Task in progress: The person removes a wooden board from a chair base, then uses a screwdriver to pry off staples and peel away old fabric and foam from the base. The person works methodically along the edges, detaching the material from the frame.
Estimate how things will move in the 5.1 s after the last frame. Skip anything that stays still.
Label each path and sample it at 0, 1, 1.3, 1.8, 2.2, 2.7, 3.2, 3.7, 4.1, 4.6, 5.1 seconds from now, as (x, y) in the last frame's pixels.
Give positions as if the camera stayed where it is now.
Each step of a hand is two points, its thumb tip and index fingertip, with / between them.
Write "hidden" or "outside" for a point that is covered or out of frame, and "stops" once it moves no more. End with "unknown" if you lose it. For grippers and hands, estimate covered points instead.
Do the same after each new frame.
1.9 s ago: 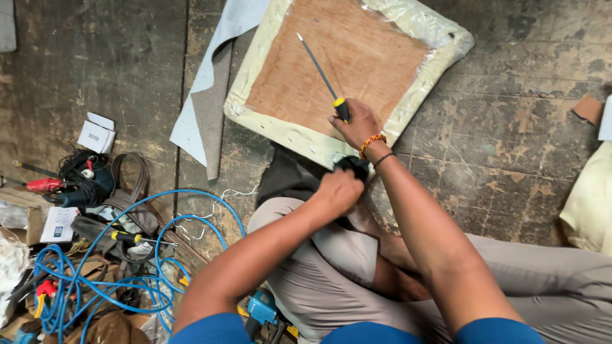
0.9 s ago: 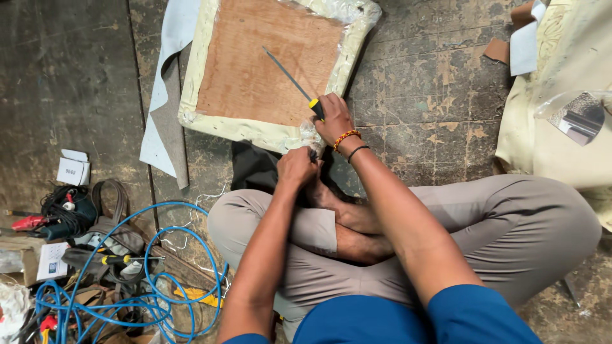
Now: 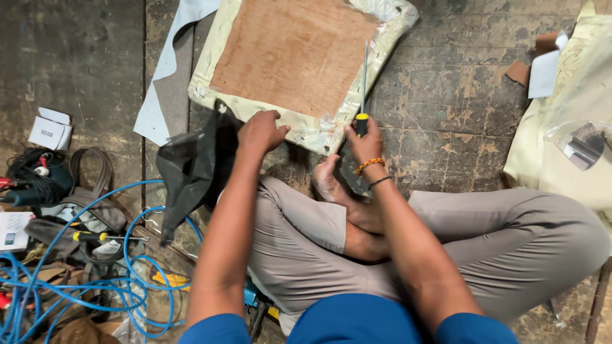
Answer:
square plywood-backed seat cushion with cream upholstery: (296, 57) (343, 57) (343, 54) (356, 67) (361, 69) (364, 85) (362, 84) (364, 88) stops
long screwdriver with black and yellow handle: (363, 96) (461, 77) (471, 47) (452, 99) (390, 204) (399, 221) (398, 224) (394, 231) (397, 238) (392, 235) (390, 220)
left hand: (287, 127)/(276, 115) (262, 84)/(248, 90) (263, 92)/(247, 103) (306, 128)/(290, 135) (314, 124)/(297, 131) (376, 179)/(362, 156) (377, 183)/(331, 140) (374, 187)/(332, 144) (373, 189)/(332, 145) (372, 187)/(333, 143) (370, 183)/(328, 143)
right hand: (342, 119)/(355, 117) (417, 101)/(438, 95) (434, 82)/(451, 73) (444, 131)/(451, 135) (394, 231)/(402, 218) (405, 252)/(412, 228) (405, 261)/(409, 228) (400, 269)/(403, 238) (410, 265)/(403, 240) (399, 258)/(398, 236) (396, 253)/(389, 224)

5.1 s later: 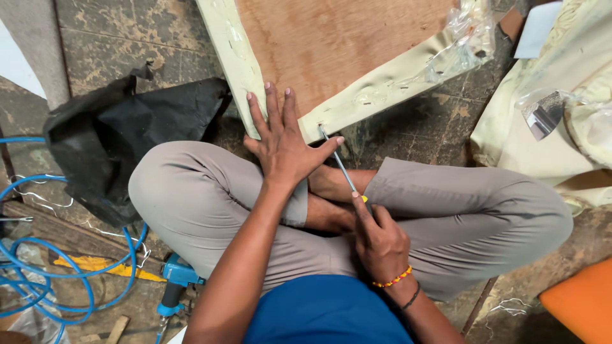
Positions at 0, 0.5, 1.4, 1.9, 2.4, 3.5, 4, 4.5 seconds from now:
square plywood-backed seat cushion with cream upholstery: (339, 21) (338, 24) (332, 11) (334, 21) (328, 8) (321, 10) outside (316, 4)
long screwdriver with black and yellow handle: (356, 190) (366, 188) (362, 181) (366, 178) (365, 174) (375, 168) (380, 177) (381, 171)
left hand: (335, 145)/(286, 92) (344, 139)/(291, 90) (349, 133)/(288, 88) (345, 128)/(289, 90) (340, 126)/(282, 85) (362, 115)/(298, 67) (375, 118)/(298, 63) (371, 116)/(300, 65)
right hand: (359, 225)/(356, 196) (384, 210)/(372, 190) (372, 206)/(366, 184) (376, 196)/(371, 171) (371, 203)/(365, 176) (380, 191)/(381, 165) (388, 198)/(381, 176) (386, 188)/(390, 166)

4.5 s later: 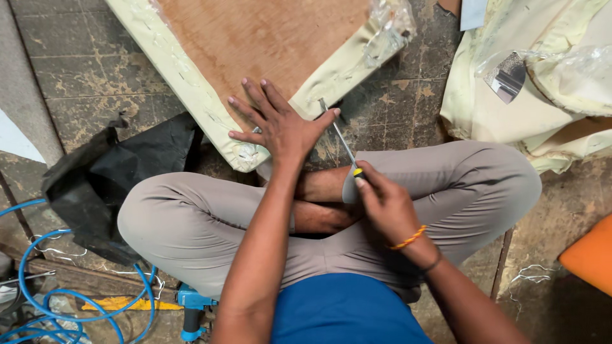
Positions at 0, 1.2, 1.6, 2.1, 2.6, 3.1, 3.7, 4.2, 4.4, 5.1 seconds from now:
square plywood-backed seat cushion with cream upholstery: (258, 25) (252, 17) (251, 9) (253, 18) (248, 10) (253, 12) (249, 15) (244, 9) (238, 5) (236, 4)
long screwdriver with black and yellow handle: (354, 163) (369, 139) (358, 151) (352, 150) (341, 149) (351, 147) (353, 138) (362, 129) (353, 129) (365, 124)
left hand: (337, 114)/(261, 82) (339, 100)/(257, 80) (339, 101)/(255, 78) (338, 103)/(257, 79) (334, 99)/(255, 76) (334, 100)/(257, 75) (333, 98)/(256, 76) (333, 94)/(256, 75) (330, 90)/(252, 73) (325, 110)/(249, 75)
right hand: (362, 178)/(361, 156) (381, 154)/(370, 139) (366, 169)/(362, 147) (358, 168)/(354, 147) (353, 163)/(347, 145) (359, 162)/(350, 144) (359, 155)/(356, 131) (375, 141)/(362, 128) (362, 145)/(356, 120) (378, 137)/(367, 121)

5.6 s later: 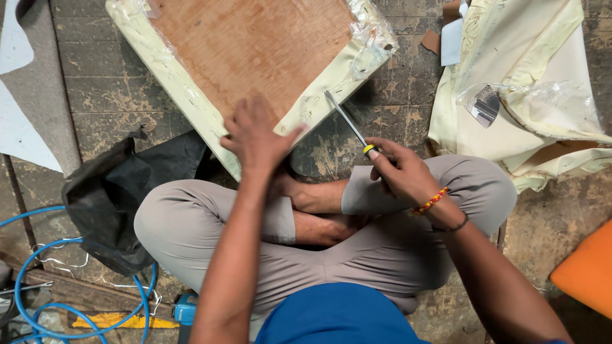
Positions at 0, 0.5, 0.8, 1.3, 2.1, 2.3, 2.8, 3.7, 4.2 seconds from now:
square plywood-backed seat cushion with cream upholstery: (249, 43) (251, 46) (252, 49) (246, 41) (244, 47) (250, 50) (241, 44) (238, 35) (267, 47)
long screwdriver with black and yellow handle: (364, 143) (364, 137) (352, 143) (345, 134) (357, 138) (346, 142) (362, 142) (348, 136) (325, 193)
left hand: (297, 127)/(249, 96) (193, 76)/(187, 95) (200, 77)/(188, 90) (193, 71)/(184, 84) (190, 73)/(181, 94) (194, 73)/(182, 88) (189, 73)/(180, 94) (192, 69)/(181, 86) (198, 70)/(190, 91)
right hand: (372, 158)/(365, 144) (370, 160)/(369, 139) (352, 164)/(355, 142) (345, 156)/(348, 136) (363, 164)/(362, 141) (346, 157)/(348, 138) (362, 163)/(365, 141) (355, 151)/(349, 136) (339, 216)/(333, 193)

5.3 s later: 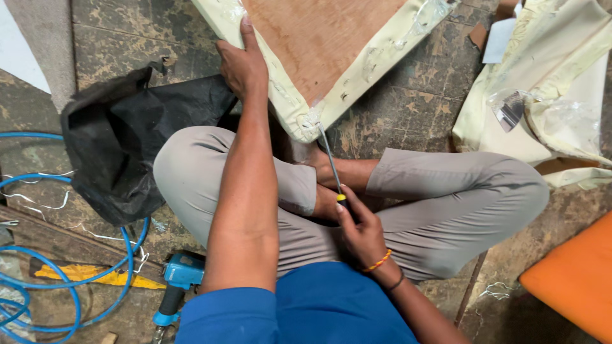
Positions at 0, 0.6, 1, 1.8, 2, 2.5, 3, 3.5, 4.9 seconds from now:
square plywood-backed seat cushion with cream upholstery: (318, 14) (318, 3) (318, 11) (314, 13) (306, 8) (312, 8) (312, 18) outside (305, 29)
long screwdriver with black and yellow handle: (338, 187) (357, 181) (354, 192) (340, 191) (354, 182) (375, 190) (372, 191) (369, 189) (368, 204)
left hand: (245, 21)/(236, 44) (248, 19)/(237, 44) (255, 25)/(243, 48) (260, 28)/(245, 46) (256, 27)/(241, 45) (271, 38)/(258, 60) (273, 41)/(260, 62) (270, 32)/(265, 50) (257, 48)/(251, 70)
right hand: (338, 209)/(339, 188) (370, 203)/(361, 186) (364, 212)/(357, 192) (341, 211)/(345, 187) (353, 212)/(356, 179) (381, 216)/(379, 187) (378, 210)/(375, 186) (372, 207)/(380, 184) (375, 228)/(372, 203)

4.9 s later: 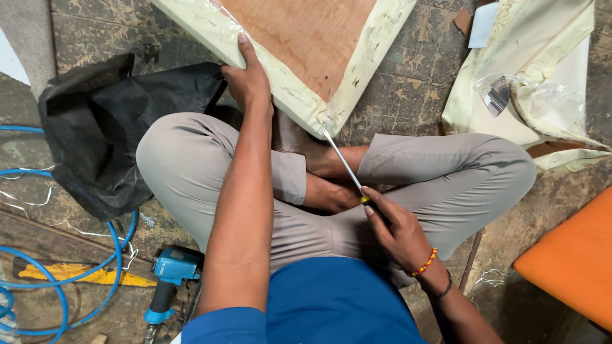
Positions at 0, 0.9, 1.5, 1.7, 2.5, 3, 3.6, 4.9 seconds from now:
long screwdriver with black and yellow handle: (361, 189) (362, 187) (363, 183) (364, 185) (350, 183) (368, 177) (359, 185) (378, 168)
right hand: (369, 214)/(365, 188) (365, 208)/(364, 184) (366, 207)/(366, 182) (367, 208)/(366, 183) (353, 205)/(353, 183) (373, 198)/(372, 175) (361, 207)/(362, 185) (382, 193)/(384, 170)

